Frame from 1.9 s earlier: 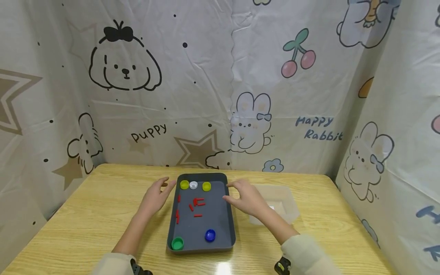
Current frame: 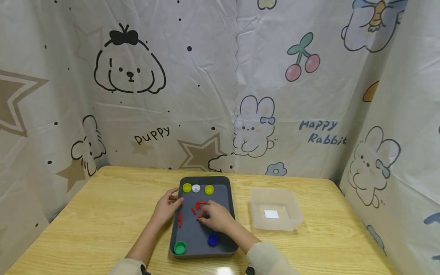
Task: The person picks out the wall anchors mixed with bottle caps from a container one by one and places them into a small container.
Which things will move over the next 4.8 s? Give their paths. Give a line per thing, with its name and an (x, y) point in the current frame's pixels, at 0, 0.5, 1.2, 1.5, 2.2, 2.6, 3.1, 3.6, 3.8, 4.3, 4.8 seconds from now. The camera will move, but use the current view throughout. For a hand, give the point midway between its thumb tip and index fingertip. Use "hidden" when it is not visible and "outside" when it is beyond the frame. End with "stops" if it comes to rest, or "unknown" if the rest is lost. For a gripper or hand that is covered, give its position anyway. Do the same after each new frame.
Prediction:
red wall anchor: (199, 219) (202, 215) (213, 203) (221, 197) (236, 191) (245, 190) (255, 189) (262, 192) (264, 194) (267, 198) (269, 199)
right hand: (200, 217) (203, 212) (213, 202) (221, 197) (236, 191) (244, 190) (254, 189) (261, 191) (262, 193) (266, 196) (267, 198)

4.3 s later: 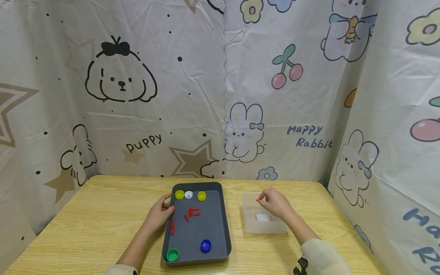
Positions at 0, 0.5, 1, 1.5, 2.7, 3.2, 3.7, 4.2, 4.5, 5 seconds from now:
red wall anchor: (258, 201) (260, 202) (257, 210) stops
right hand: (258, 200) (259, 201) (258, 201) (250, 197) (213, 203) (202, 210) (198, 213) stops

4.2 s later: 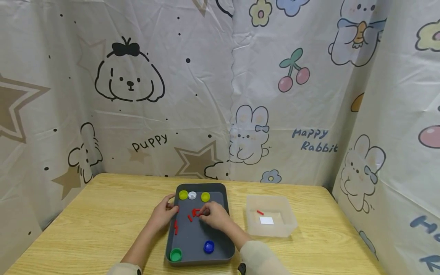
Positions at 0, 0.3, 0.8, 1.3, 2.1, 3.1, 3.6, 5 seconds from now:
red wall anchor: (200, 215) (199, 215) (199, 215) (198, 214) (199, 211) (204, 208) (210, 206) (229, 203)
right hand: (201, 215) (200, 213) (201, 214) (199, 213) (201, 209) (206, 206) (211, 205) (229, 203)

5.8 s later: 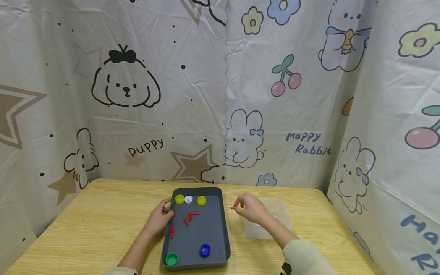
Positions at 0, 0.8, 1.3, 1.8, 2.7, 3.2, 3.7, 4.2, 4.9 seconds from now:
red wall anchor: (233, 208) (244, 209) (248, 208) (254, 209) (259, 220) stops
right hand: (234, 206) (244, 207) (248, 207) (254, 209) (259, 209) (255, 207) (246, 206) (233, 204) (215, 205)

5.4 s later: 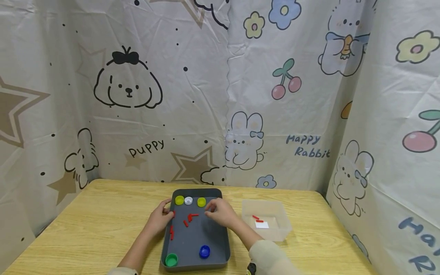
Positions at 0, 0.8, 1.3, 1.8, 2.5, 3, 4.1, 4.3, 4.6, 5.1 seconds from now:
red wall anchor: (195, 215) (195, 215) (194, 215) (194, 215) (196, 213) (199, 208) (202, 205) (204, 204) (209, 203) (217, 203)
right hand: (206, 210) (198, 214) (197, 214) (197, 215) (198, 211) (201, 207) (206, 204) (208, 203) (212, 202) (220, 202)

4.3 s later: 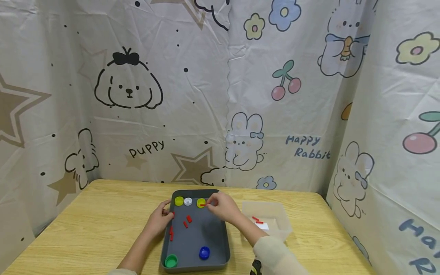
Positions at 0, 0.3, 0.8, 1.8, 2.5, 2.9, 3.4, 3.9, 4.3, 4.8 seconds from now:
red wall anchor: (203, 205) (209, 204) (217, 203) (237, 206) (249, 208) (255, 211) (264, 213) (272, 212) (276, 211) (277, 211)
right hand: (207, 204) (212, 203) (220, 203) (240, 205) (251, 208) (257, 211) (265, 212) (273, 212) (278, 211) (278, 211)

